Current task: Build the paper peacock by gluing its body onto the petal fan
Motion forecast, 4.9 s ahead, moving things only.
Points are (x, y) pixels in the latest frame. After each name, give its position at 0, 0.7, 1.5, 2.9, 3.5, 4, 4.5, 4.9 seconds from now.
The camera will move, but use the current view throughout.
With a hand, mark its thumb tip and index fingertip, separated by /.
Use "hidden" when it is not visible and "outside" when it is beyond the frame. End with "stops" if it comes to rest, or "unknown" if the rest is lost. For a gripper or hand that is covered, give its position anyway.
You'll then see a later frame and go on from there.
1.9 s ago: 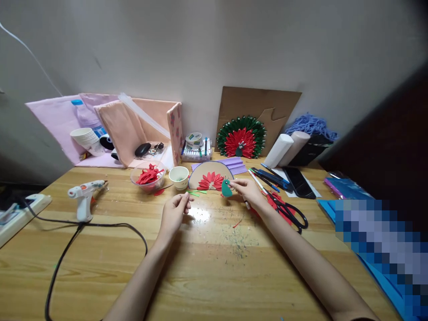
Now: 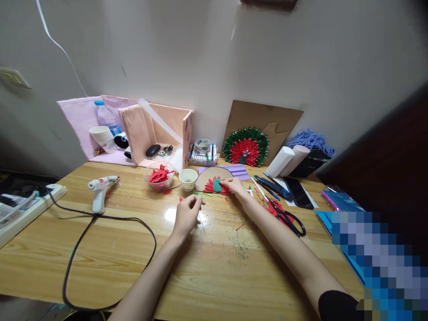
green paper peacock body: (217, 185) (208, 200) (208, 207) (209, 208) (211, 214) (211, 214) (214, 204) (213, 204)
left hand: (203, 196)/(204, 205) (210, 199)/(210, 204) (207, 198)/(206, 201) (205, 199)/(206, 201) (209, 202)/(209, 202) (207, 200)/(209, 203) (208, 199)/(209, 200) (214, 207)/(213, 208)
right hand: (221, 181)/(222, 180) (212, 193)/(212, 196) (210, 202)/(212, 205) (211, 204)/(212, 206) (212, 211)/(213, 212) (212, 211)/(212, 212) (215, 200)/(216, 203) (216, 198)/(215, 202)

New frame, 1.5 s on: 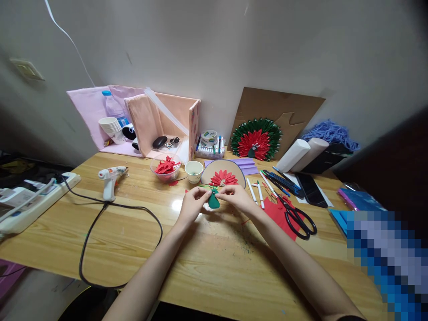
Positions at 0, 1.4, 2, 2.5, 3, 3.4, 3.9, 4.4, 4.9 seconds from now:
left hand: (213, 191)/(211, 194) (211, 192)/(211, 194) (215, 195)/(215, 195) (213, 193)/(214, 196) (214, 192)/(215, 193) (219, 200)/(219, 202) (217, 197)/(216, 198) (218, 198)/(218, 198) (216, 201)/(217, 200)
right hand: (215, 195)/(218, 198) (216, 197)/(217, 200) (217, 204)/(218, 205) (218, 204)/(218, 205) (221, 193)/(222, 196) (222, 192)/(221, 195) (227, 183)/(226, 184) (224, 185)/(225, 187) (220, 192)/(219, 187)

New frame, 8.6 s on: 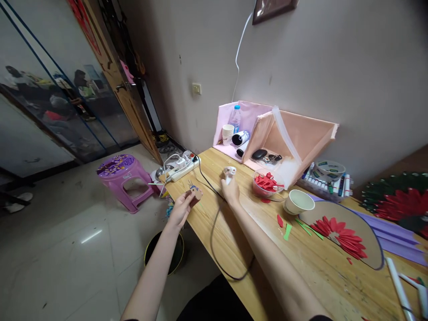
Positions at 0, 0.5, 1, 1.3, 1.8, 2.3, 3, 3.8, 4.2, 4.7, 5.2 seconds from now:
green paper peacock body: (195, 193) (222, 196) (226, 198) (224, 198) (225, 196) (219, 196) (211, 192) (194, 189) (228, 186) (334, 233) (335, 230)
white hot glue gun: (229, 175) (262, 197) (259, 198) (258, 199) (260, 204) (256, 202) (244, 192) (222, 180) (218, 173) stops
left hand: (194, 192)/(197, 189) (220, 195)/(225, 192) (224, 196)/(228, 194) (222, 196)/(226, 195) (224, 195)/(228, 194) (219, 195)/(221, 193) (207, 191)/(211, 191) (199, 188)/(198, 188) (231, 190)/(227, 184) (339, 236)/(328, 229) (342, 233)/(330, 228)
right hand: (223, 180)/(224, 179) (259, 210)/(260, 219) (256, 211)/(259, 218) (257, 214)/(261, 222) (260, 220)/(264, 226) (255, 218)/(252, 218) (242, 204)/(242, 216) (216, 188)/(219, 185) unknown

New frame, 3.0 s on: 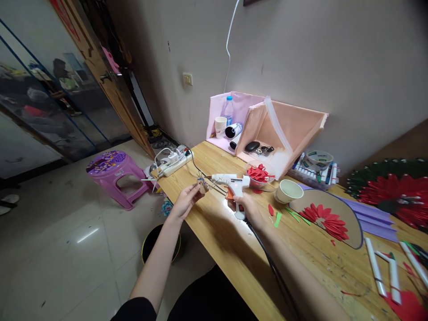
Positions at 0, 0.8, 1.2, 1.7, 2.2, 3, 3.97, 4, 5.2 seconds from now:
green paper peacock body: (203, 185) (186, 183) (220, 178) (320, 218) (322, 215) (332, 221) (335, 225) (336, 225) (343, 223)
white hot glue gun: (235, 184) (214, 172) (210, 166) stops
left hand: (200, 185)/(204, 184) (191, 181)/(190, 181) (223, 182)/(219, 176) (324, 221)/(315, 215) (328, 218)/(317, 214) (340, 225)/(329, 217) (342, 229)/(332, 222) (342, 229)/(332, 222) (323, 227)/(317, 211)
right hand: (234, 195)/(234, 206) (209, 181)/(212, 178) unknown

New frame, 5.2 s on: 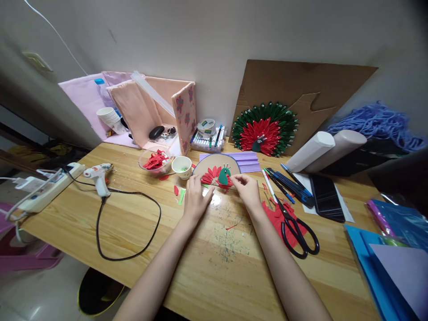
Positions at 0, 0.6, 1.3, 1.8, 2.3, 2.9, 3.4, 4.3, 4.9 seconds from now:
green paper peacock body: (224, 177) (217, 179) stops
left hand: (213, 186)/(206, 176) (207, 188)/(206, 182) (212, 192)/(214, 181) (220, 185)/(216, 172) stops
right hand: (230, 177)/(229, 179) (222, 179)/(222, 182) (222, 180)/(222, 183) (223, 181)/(222, 182) (226, 178)/(225, 179) (231, 177)/(228, 176) (230, 177)/(228, 177) (220, 183)/(216, 177) (221, 182)/(217, 176)

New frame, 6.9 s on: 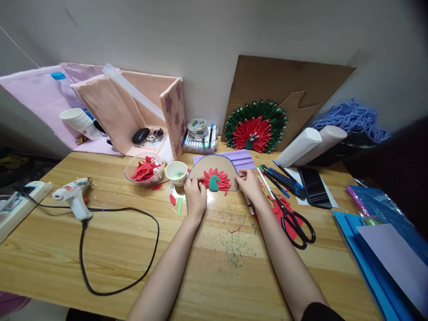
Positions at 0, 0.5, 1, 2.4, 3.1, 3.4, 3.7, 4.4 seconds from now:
green paper peacock body: (214, 183) (222, 164) (229, 162) (214, 166) (218, 163) (215, 163) (197, 156) (217, 163)
cardboard fan with red petals: (214, 173) (223, 153) (229, 143) (212, 143) (217, 143) (214, 143) (193, 134) (214, 142)
left hand: (200, 184)/(204, 180) (208, 187)/(209, 183) (228, 154)/(228, 154) unknown
right hand: (236, 176)/(238, 171) (248, 156)/(248, 157) (268, 148)/(266, 147) (254, 151)/(252, 151) (258, 149)/(256, 148) (254, 150)/(251, 147) (223, 165)/(227, 152) (230, 161)/(238, 140)

